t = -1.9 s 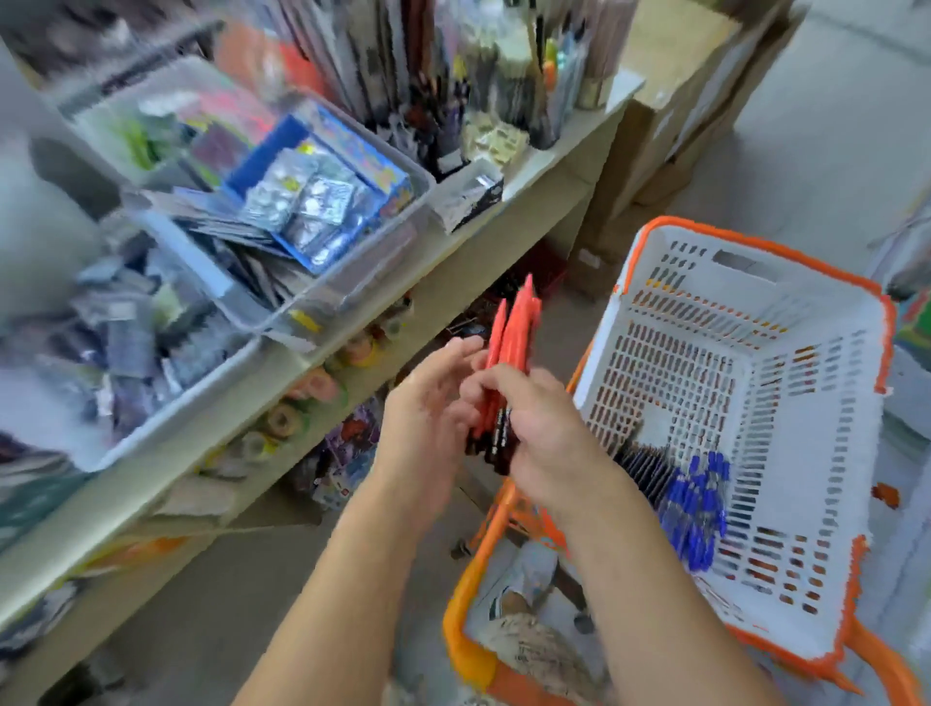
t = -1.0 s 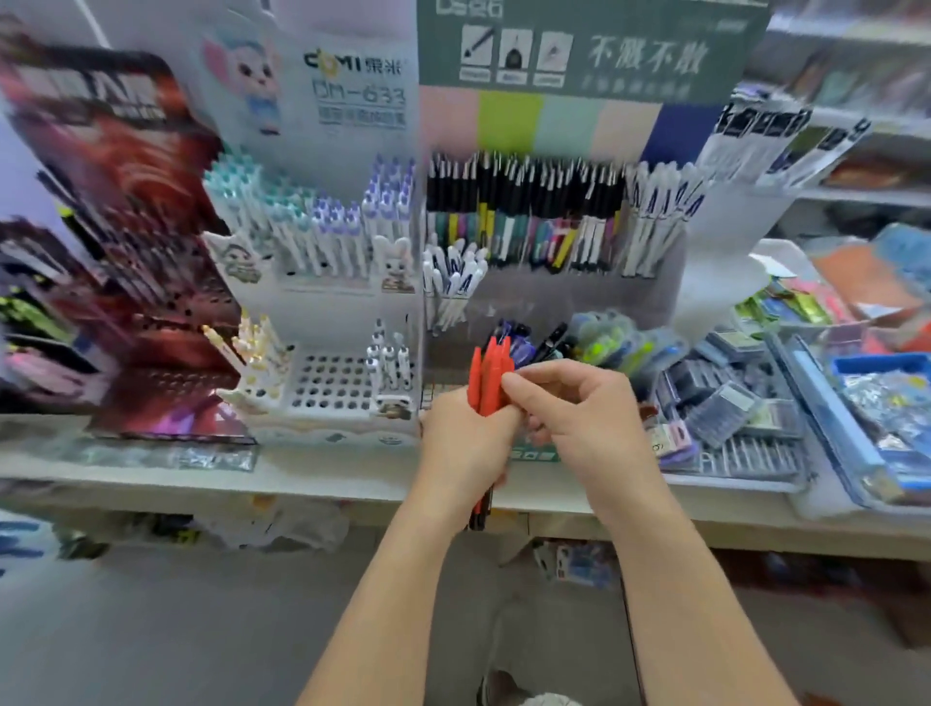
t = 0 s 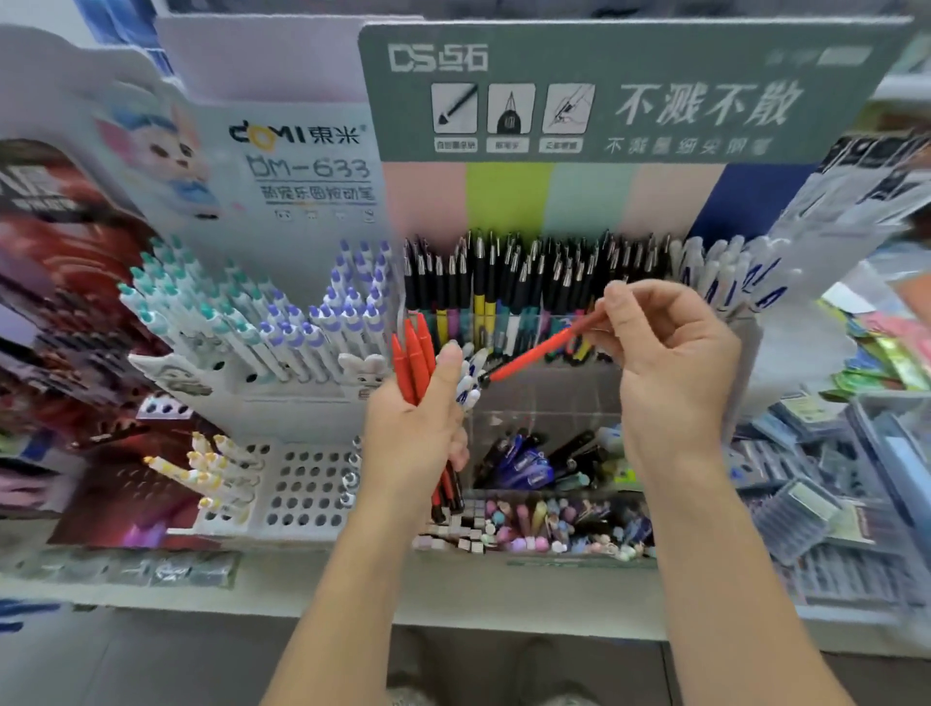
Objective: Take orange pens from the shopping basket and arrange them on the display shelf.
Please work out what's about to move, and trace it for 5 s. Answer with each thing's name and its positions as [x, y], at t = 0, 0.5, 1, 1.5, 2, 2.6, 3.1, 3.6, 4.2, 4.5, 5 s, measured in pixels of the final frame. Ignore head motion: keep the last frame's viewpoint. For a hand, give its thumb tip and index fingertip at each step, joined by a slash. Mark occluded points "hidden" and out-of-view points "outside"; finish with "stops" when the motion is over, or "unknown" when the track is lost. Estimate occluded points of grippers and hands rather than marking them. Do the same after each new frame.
bunch of orange pens: [426, 415] [461, 399] [497, 401] [433, 403] [471, 410] [428, 378] [442, 380] [488, 405] [433, 388] [441, 390] [456, 388]
orange pen: [550, 345] [513, 365] [530, 363] [530, 363] hidden hidden hidden hidden hidden hidden hidden
orange pen: hidden hidden [550, 394] [527, 375] [528, 366] hidden hidden hidden hidden hidden hidden
orange pen: hidden hidden hidden hidden hidden [577, 342] [519, 383] hidden hidden hidden hidden
orange pen: hidden hidden hidden hidden hidden hidden hidden [521, 392] [546, 365] [536, 389] [526, 389]
left hand: [452, 345]/[443, 396] [470, 330]/[487, 372] [525, 337]/[538, 367] [443, 348]/[442, 365] [502, 348]/[507, 348] [430, 305]/[436, 348] [458, 330]/[461, 343] [529, 351]/[535, 371] [439, 308]/[450, 347] [442, 340]/[454, 354] [472, 329]/[484, 341]
right hand: [614, 288]/[612, 297] [533, 349]/[538, 340] [580, 321]/[569, 327] [568, 346]/[568, 340] [571, 315]/[565, 327] [677, 289]/[649, 301] [545, 361]/[546, 355] [530, 335]/[517, 350] [581, 344]/[572, 342] [554, 368]/[544, 376] [526, 392]/[540, 365]

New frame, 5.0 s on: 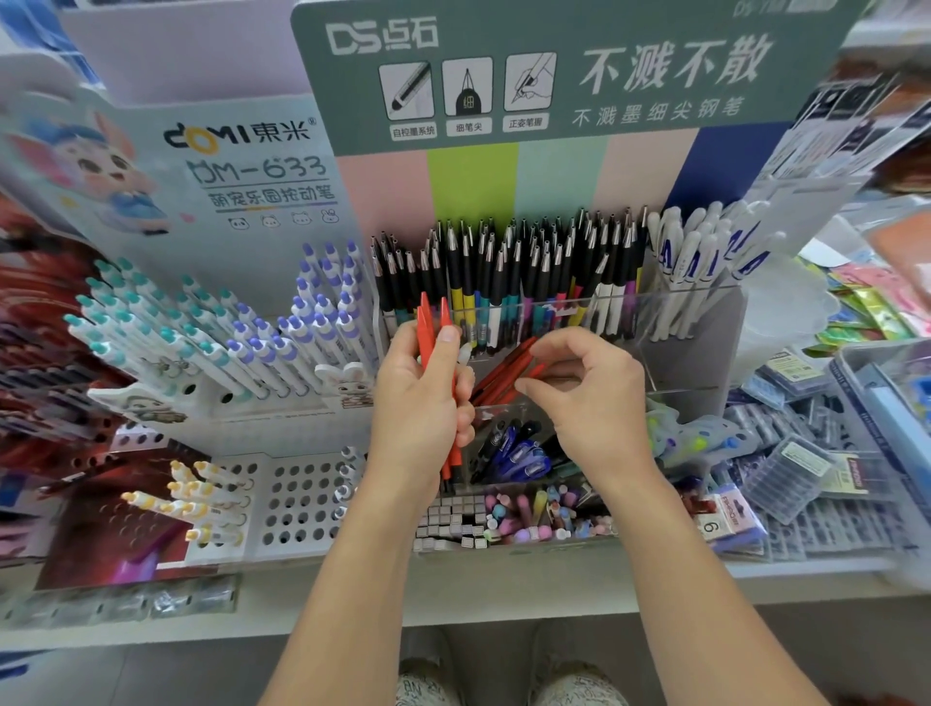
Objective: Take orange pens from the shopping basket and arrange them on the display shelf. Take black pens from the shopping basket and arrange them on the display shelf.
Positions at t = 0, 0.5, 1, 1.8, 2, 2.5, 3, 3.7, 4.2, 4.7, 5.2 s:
bunch of orange pens: [441, 390] [460, 397] [407, 388] [444, 381] [461, 384] [365, 364] [420, 360] [496, 375] stops
orange pen: hidden [492, 407] [512, 355] [507, 369] hidden hidden hidden hidden hidden hidden hidden
orange pen: hidden hidden hidden hidden [483, 362] [548, 322] [490, 376] hidden hidden hidden hidden
left hand: [452, 326]/[465, 338] [493, 339]/[517, 353] [400, 320]/[441, 330] [450, 328]/[483, 336] [487, 336]/[515, 345] [371, 306]/[409, 313] [411, 326]/[429, 331] [510, 354]/[517, 335] [427, 313]/[442, 321] [534, 359]/[549, 368] outside
right hand: [514, 384]/[526, 355] [530, 326]/[520, 336] [564, 314]/[551, 311] [564, 313]/[558, 304] [505, 326]/[491, 329] [595, 280]/[585, 277] [502, 343]/[505, 339] [545, 324]/[534, 322] [523, 359]/[523, 342] [560, 403]/[591, 356] outside

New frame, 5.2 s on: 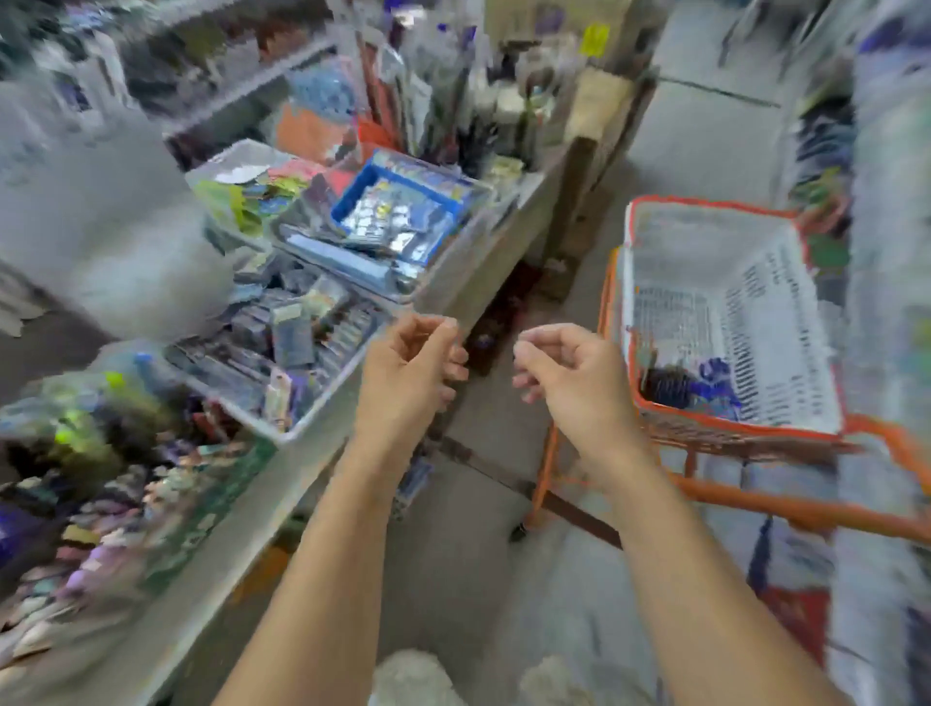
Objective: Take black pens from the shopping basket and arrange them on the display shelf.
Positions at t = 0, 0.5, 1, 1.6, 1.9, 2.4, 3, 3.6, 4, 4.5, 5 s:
bunch of black pens: [666, 384] [666, 384] [666, 384] [656, 386] [661, 385] [698, 358] [676, 297] [186, 534] outside outside outside
left hand: [447, 325]/[453, 336] [718, 337]/[723, 344] [677, 307]/[682, 311] [662, 309]/[666, 314] [661, 307]/[665, 313] [668, 312]/[669, 325] [696, 256]/[684, 279] [168, 482]/[159, 497] outside [14, 474]/outside outside
right hand: [522, 349]/[521, 346] [780, 374]/[783, 381] [665, 366]/[698, 380] [635, 390]/[672, 398] [651, 393]/[669, 399] [682, 339]/[694, 361] [655, 316]/[646, 299] [239, 427]/[211, 484] [1, 480]/outside outside outside

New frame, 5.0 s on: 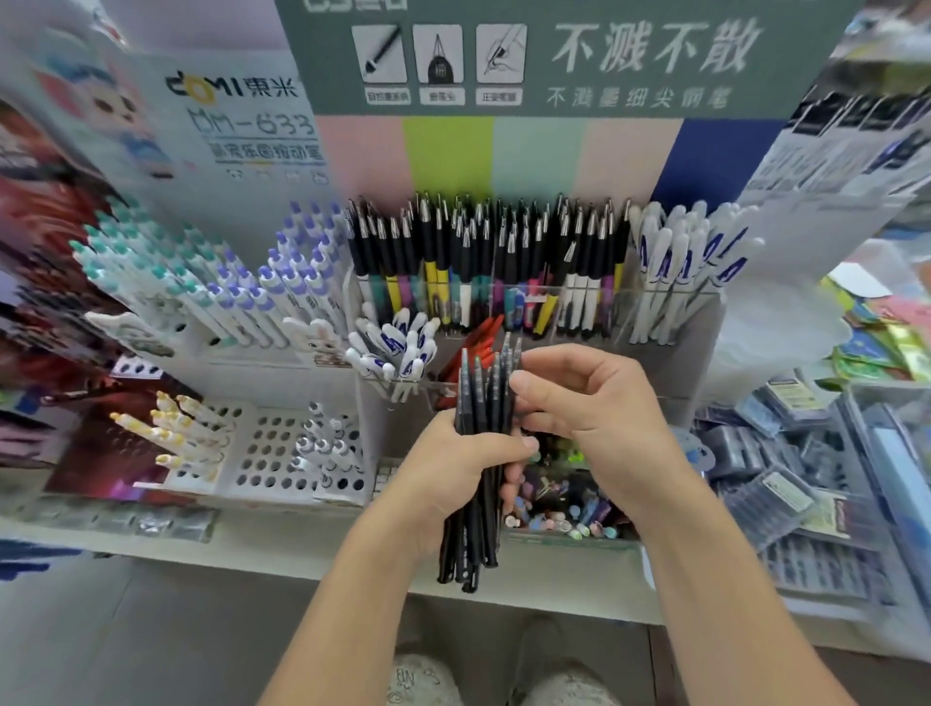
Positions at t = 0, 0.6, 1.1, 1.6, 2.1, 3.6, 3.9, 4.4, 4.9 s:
bunch of black pens: [480, 466] [460, 445] [444, 416] [474, 436] [483, 437] [491, 453] [480, 445] [469, 444] [465, 434]
black pen: hidden [568, 311] [546, 339] [526, 355] hidden hidden hidden hidden hidden
black pen: hidden hidden hidden hidden [530, 396] [550, 343] hidden hidden hidden
black pen: hidden hidden hidden hidden hidden hidden [505, 420] [575, 331] [539, 359]
left hand: [533, 448]/[519, 454] [518, 417]/[513, 417] [488, 397]/[479, 388] [522, 428]/[510, 420] [533, 386]/[552, 408] [547, 421]/[542, 431] [533, 407]/[538, 419] [528, 415]/[514, 420] [521, 393]/[503, 402]
right hand: [517, 381]/[514, 367] [622, 258]/[627, 257] [554, 310]/[556, 307] [543, 332]/[542, 344] [538, 332]/[537, 341] [535, 361]/[526, 362] [514, 371]/[514, 379] [645, 276]/[641, 281] [563, 346]/[565, 351]

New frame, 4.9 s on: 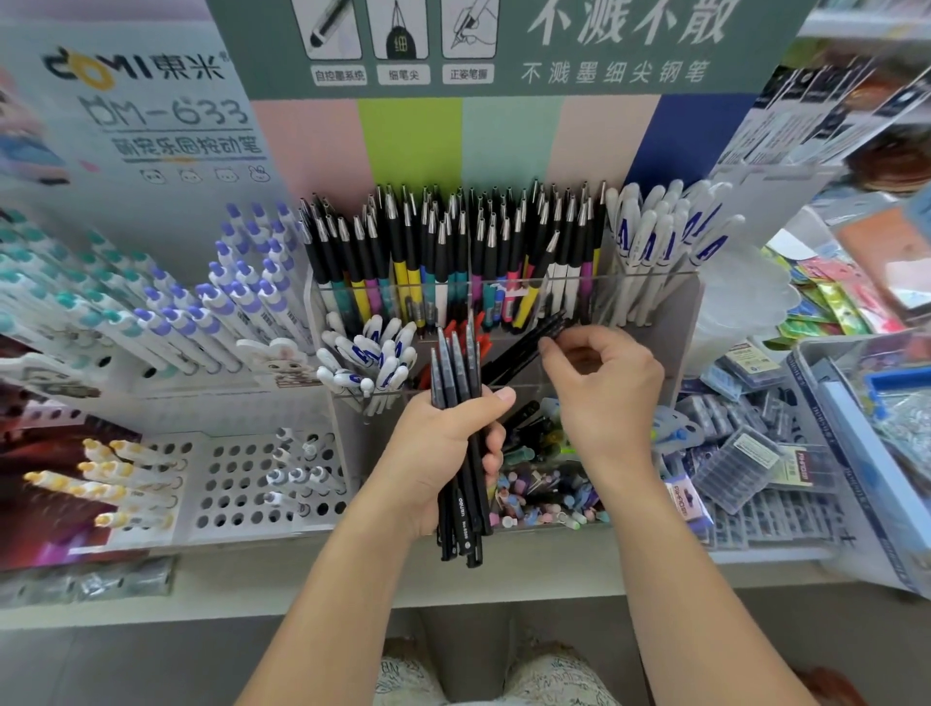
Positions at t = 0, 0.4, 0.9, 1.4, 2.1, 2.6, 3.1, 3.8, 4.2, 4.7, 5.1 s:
bunch of black pens: [460, 444] [474, 454] [449, 465] [441, 464] [478, 468] [462, 466] [453, 461] [471, 458] [485, 468] [443, 459] [441, 446]
black pen: hidden [499, 421] [533, 377] [533, 352] hidden hidden hidden hidden hidden hidden hidden
black pen: hidden hidden hidden hidden [505, 430] [589, 337] [565, 337] hidden hidden hidden hidden
black pen: hidden hidden hidden hidden hidden hidden hidden hidden [513, 453] [595, 331] [521, 363]
left hand: [514, 393]/[496, 405] [542, 408]/[523, 422] [502, 400]/[490, 427] [500, 405]/[471, 431] [543, 400]/[531, 432] [509, 394]/[494, 436] [487, 373]/[481, 418] [513, 374]/[505, 421] [536, 387]/[537, 433] [478, 376]/[470, 419] [479, 365]/[467, 408]
right hand: [547, 338]/[550, 343] [495, 353]/[505, 372] [583, 294]/[584, 301] [581, 315]/[592, 305] [515, 362]/[514, 365] [644, 285]/[642, 291] [617, 300]/[616, 298] [523, 343]/[522, 360] [527, 373]/[521, 389] [656, 290]/[646, 299] [550, 347]/[554, 327]

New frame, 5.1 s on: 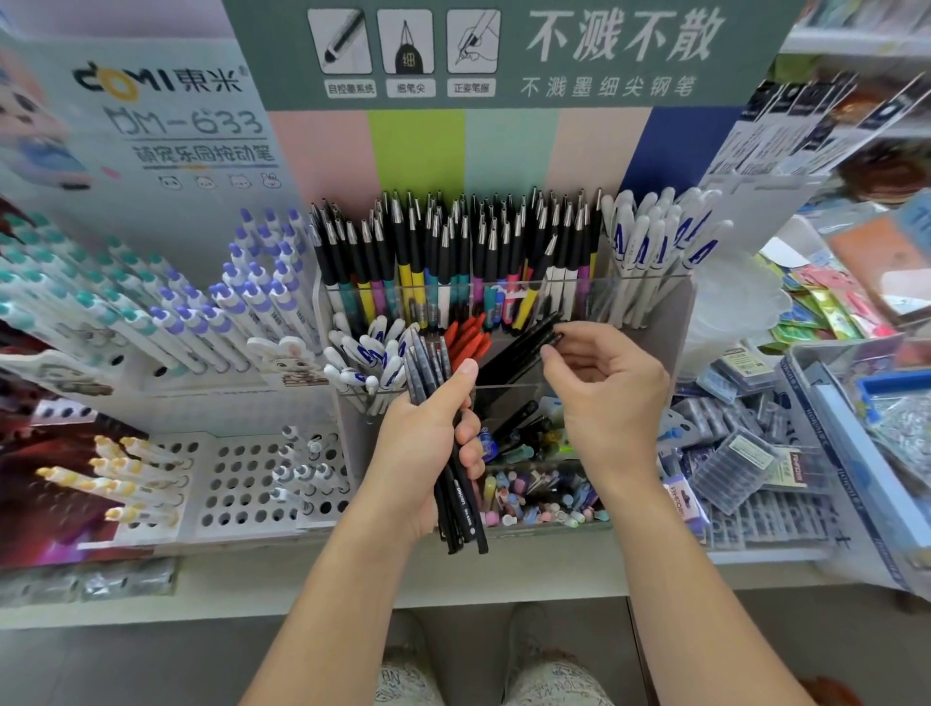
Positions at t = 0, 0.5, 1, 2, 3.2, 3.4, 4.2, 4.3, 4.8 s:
bunch of black pens: [444, 441] [474, 453] [475, 456] [442, 438] [445, 414] [451, 408] [455, 421] [457, 420] [500, 445]
black pen: hidden hidden [506, 437] [512, 362] hidden hidden hidden hidden hidden
black pen: hidden hidden hidden hidden [551, 395] [594, 318] [514, 346] [514, 346] hidden
left hand: [480, 363]/[469, 404] [530, 387]/[516, 411] [530, 383]/[535, 416] [478, 361]/[476, 388] [441, 325]/[464, 379] [464, 314]/[463, 373] [422, 320]/[467, 373] [435, 320]/[472, 372] [547, 368]/[549, 410]
right hand: [549, 347]/[552, 327] [506, 357]/[505, 360] [515, 352]/[512, 367] [535, 335]/[541, 323] [564, 422]/[554, 423] [561, 329]/[569, 326] [526, 342]/[532, 340] [541, 332]/[544, 335] [531, 344]/[523, 369]

